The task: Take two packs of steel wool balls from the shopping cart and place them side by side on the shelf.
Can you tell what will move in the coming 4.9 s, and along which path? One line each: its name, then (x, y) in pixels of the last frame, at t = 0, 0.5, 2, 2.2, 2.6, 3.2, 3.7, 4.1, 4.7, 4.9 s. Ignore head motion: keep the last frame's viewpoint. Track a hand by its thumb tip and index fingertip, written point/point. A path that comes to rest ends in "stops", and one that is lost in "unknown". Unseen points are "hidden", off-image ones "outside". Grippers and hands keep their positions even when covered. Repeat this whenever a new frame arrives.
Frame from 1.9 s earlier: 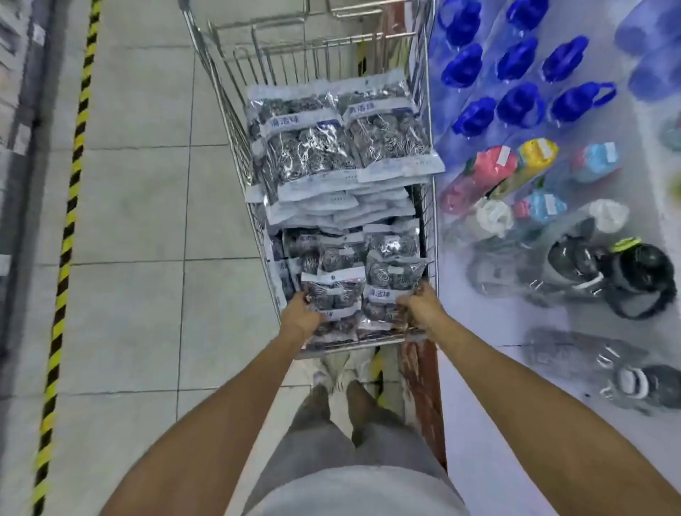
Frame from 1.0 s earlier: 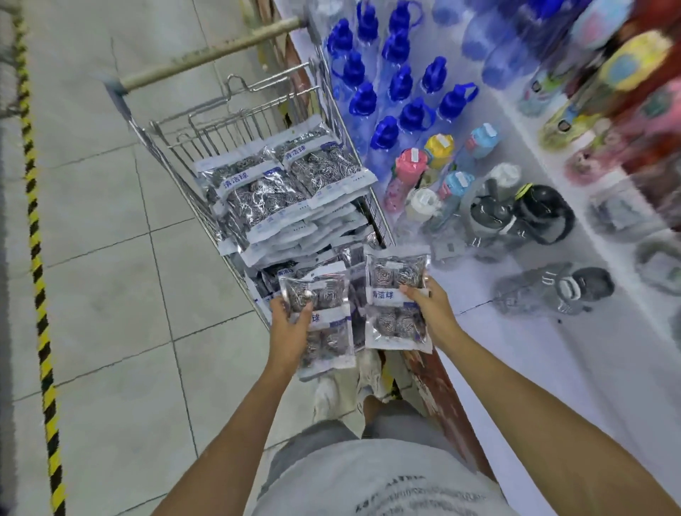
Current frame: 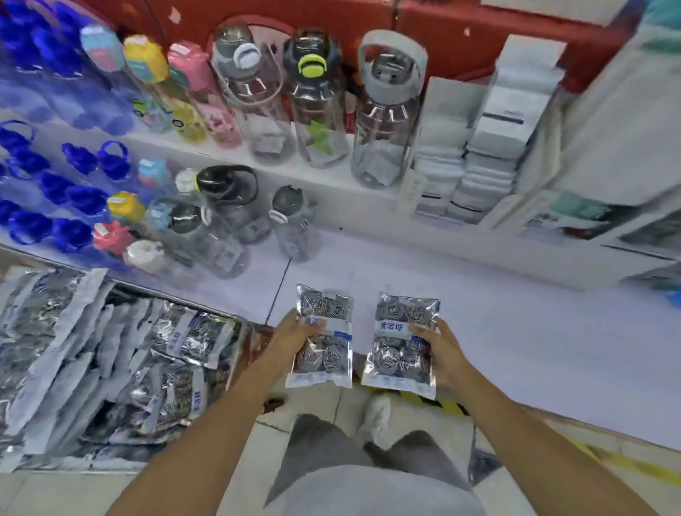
steel wool ball pack: (322, 336) (339, 288) (344, 267) stops
steel wool ball pack: (404, 343) (401, 310) (391, 281) stops
steel wool ball pack: hidden hidden hidden hidden (161, 411) (161, 397) (171, 396) (137, 406) (111, 421) (135, 415)
steel wool ball pack: hidden hidden (213, 329) (213, 329) (213, 329) (191, 328) (206, 337) (204, 342) (205, 332) (250, 333)
left hand: (331, 319)/(316, 310) (337, 285)/(328, 281) (279, 336)/(269, 335) (239, 385)/(228, 388) (164, 461)/(163, 461) (184, 413)/(181, 415) (178, 397)/(182, 418) (140, 403)/(165, 417) (107, 423)/(113, 422) (126, 407)/(138, 405)
right hand: (408, 331)/(416, 322) (401, 303)/(414, 302) (343, 323)/(349, 307) (303, 349)/(305, 332) (210, 381)/(216, 365) (166, 339)/(174, 319) (182, 344)/(189, 316) (175, 349)/(184, 317) (179, 336)/(191, 317) (215, 332)/(242, 303)

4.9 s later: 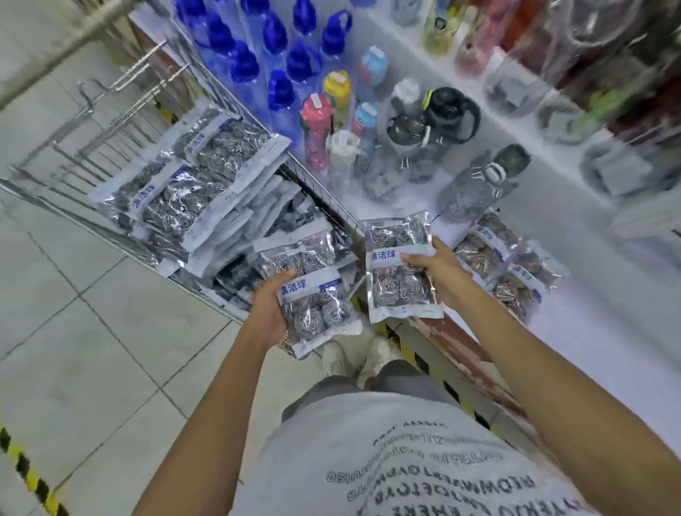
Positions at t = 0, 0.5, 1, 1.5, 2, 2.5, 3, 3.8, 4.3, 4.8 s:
steel wool ball pack: (308, 287) (441, 309) (579, 379) (602, 343) (584, 320) (578, 323) (582, 329) stops
steel wool ball pack: (400, 266) (524, 349) (624, 447) (633, 403) (612, 369) (607, 360) (614, 358) stops
left hand: (301, 276)/(295, 277) (444, 314)/(418, 273) (586, 368)/(561, 354) (591, 351)/(587, 335) (583, 331)/(558, 303) (568, 332)/(555, 313) (567, 333)/(559, 314) (491, 409)/(473, 394) (338, 395)/(319, 383) (304, 311)/(290, 309)
right hand: (399, 253)/(417, 237) (554, 350)/(556, 344) (672, 458)/(663, 452) (662, 408)/(661, 408) (626, 374)/(632, 376) (622, 362)/(628, 368) (646, 387)/(650, 382) (577, 407)/(565, 378) (418, 354)/(409, 333) (346, 261)/(349, 244)

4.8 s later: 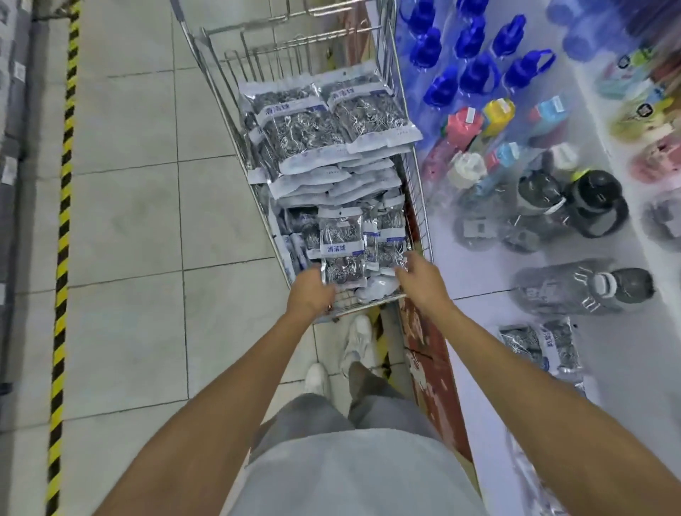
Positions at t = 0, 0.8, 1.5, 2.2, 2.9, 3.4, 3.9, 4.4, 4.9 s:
steel wool ball pack: (342, 249) (352, 245) (338, 242) (372, 304) outside outside outside outside outside
steel wool ball pack: (387, 238) (387, 245) (389, 247) (457, 367) outside outside outside outside outside
left hand: (332, 285)/(321, 277) (355, 249)/(337, 248) (335, 213)/(310, 210) (389, 278)/(364, 254) outside outside outside outside outside
right hand: (395, 266)/(405, 255) (380, 238)/(397, 232) (405, 240)/(409, 228) (478, 375)/(473, 373) outside outside outside outside outside

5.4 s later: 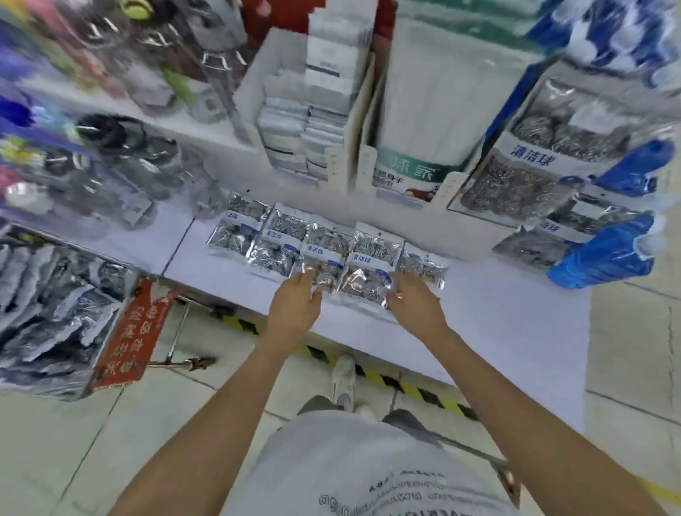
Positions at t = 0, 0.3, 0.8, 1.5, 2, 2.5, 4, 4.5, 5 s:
steel wool ball pack: hidden hidden hidden outside outside outside outside (74, 367) (243, 382)
steel wool ball pack: hidden hidden hidden (51, 312) (51, 312) (53, 309) (43, 330) (178, 377) (349, 422)
left hand: (317, 288)/(309, 274) (235, 350)/(223, 342) (60, 476)/(49, 471) outside outside (8, 343)/(13, 358) outside (77, 384)/(97, 352) (241, 398)/(246, 374)
right hand: (387, 290)/(390, 284) (302, 322)/(302, 297) (100, 396)/(107, 370) (14, 322)/(28, 310) (5, 293)/(27, 286) (36, 307)/(72, 288) (37, 323)/(70, 309) (177, 368)/(209, 355) (355, 413)/(372, 403)

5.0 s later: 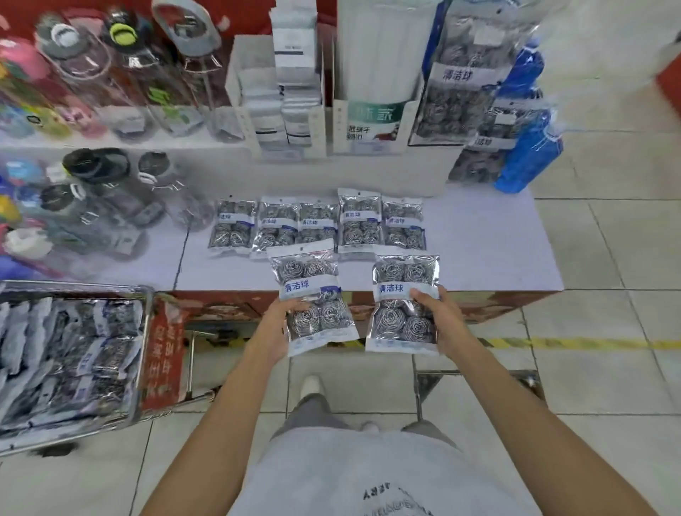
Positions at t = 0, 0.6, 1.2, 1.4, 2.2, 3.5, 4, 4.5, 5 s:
steel wool ball pack: (312, 296) (316, 219) stops
steel wool ball pack: (404, 301) (417, 232) (406, 217) stops
steel wool ball pack: hidden hidden hidden hidden hidden hidden (73, 437) (73, 437) (91, 435)
steel wool ball pack: hidden hidden hidden hidden hidden (108, 354) (108, 354) (104, 355) (130, 362)
left hand: (314, 308)/(308, 301) (320, 225)/(319, 229) (318, 224)/(303, 223) (316, 227)/(299, 223) (304, 229)/(293, 225) (107, 422)/(93, 425) (25, 422)/(10, 439) (26, 416)/(11, 441) (29, 432)/(25, 441)
right hand: (407, 292)/(415, 289) (420, 225)/(431, 225) (407, 217)/(418, 217) (407, 219)/(419, 220) (393, 221)/(397, 216) (162, 349)/(159, 336) (41, 360)/(43, 351) (60, 349)/(69, 340) (71, 363)/(101, 344)

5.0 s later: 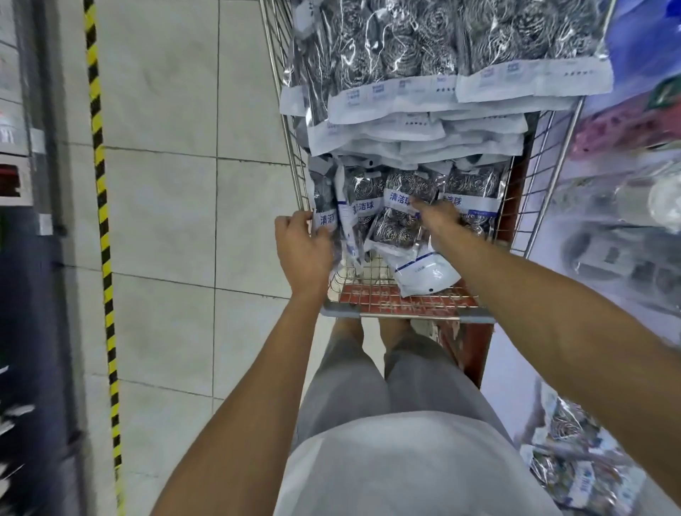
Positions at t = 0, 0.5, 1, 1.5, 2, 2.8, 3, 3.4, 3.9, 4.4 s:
steel wool ball pack: (325, 211) (301, 223) (295, 233) (380, 322) (483, 471) (590, 435) (589, 422) (590, 412) (588, 416) (603, 431)
steel wool ball pack: (404, 211) (411, 222) (462, 273) (461, 444) outside (583, 510) (575, 485) (576, 476) (583, 494) (608, 514)
left hand: (321, 228)/(313, 218) (287, 238)/(281, 226) (272, 263)/(256, 234) (360, 394)/(374, 363) outside (594, 474)/(613, 467) (586, 453)/(609, 450) (590, 445)/(603, 420) (587, 446)/(600, 398) (555, 465)/(557, 425)
right hand: (409, 195)/(431, 208) (408, 221)/(439, 212) (468, 293)/(483, 286) (474, 508)/(496, 499) outside outside outside (600, 515)/outside outside outside

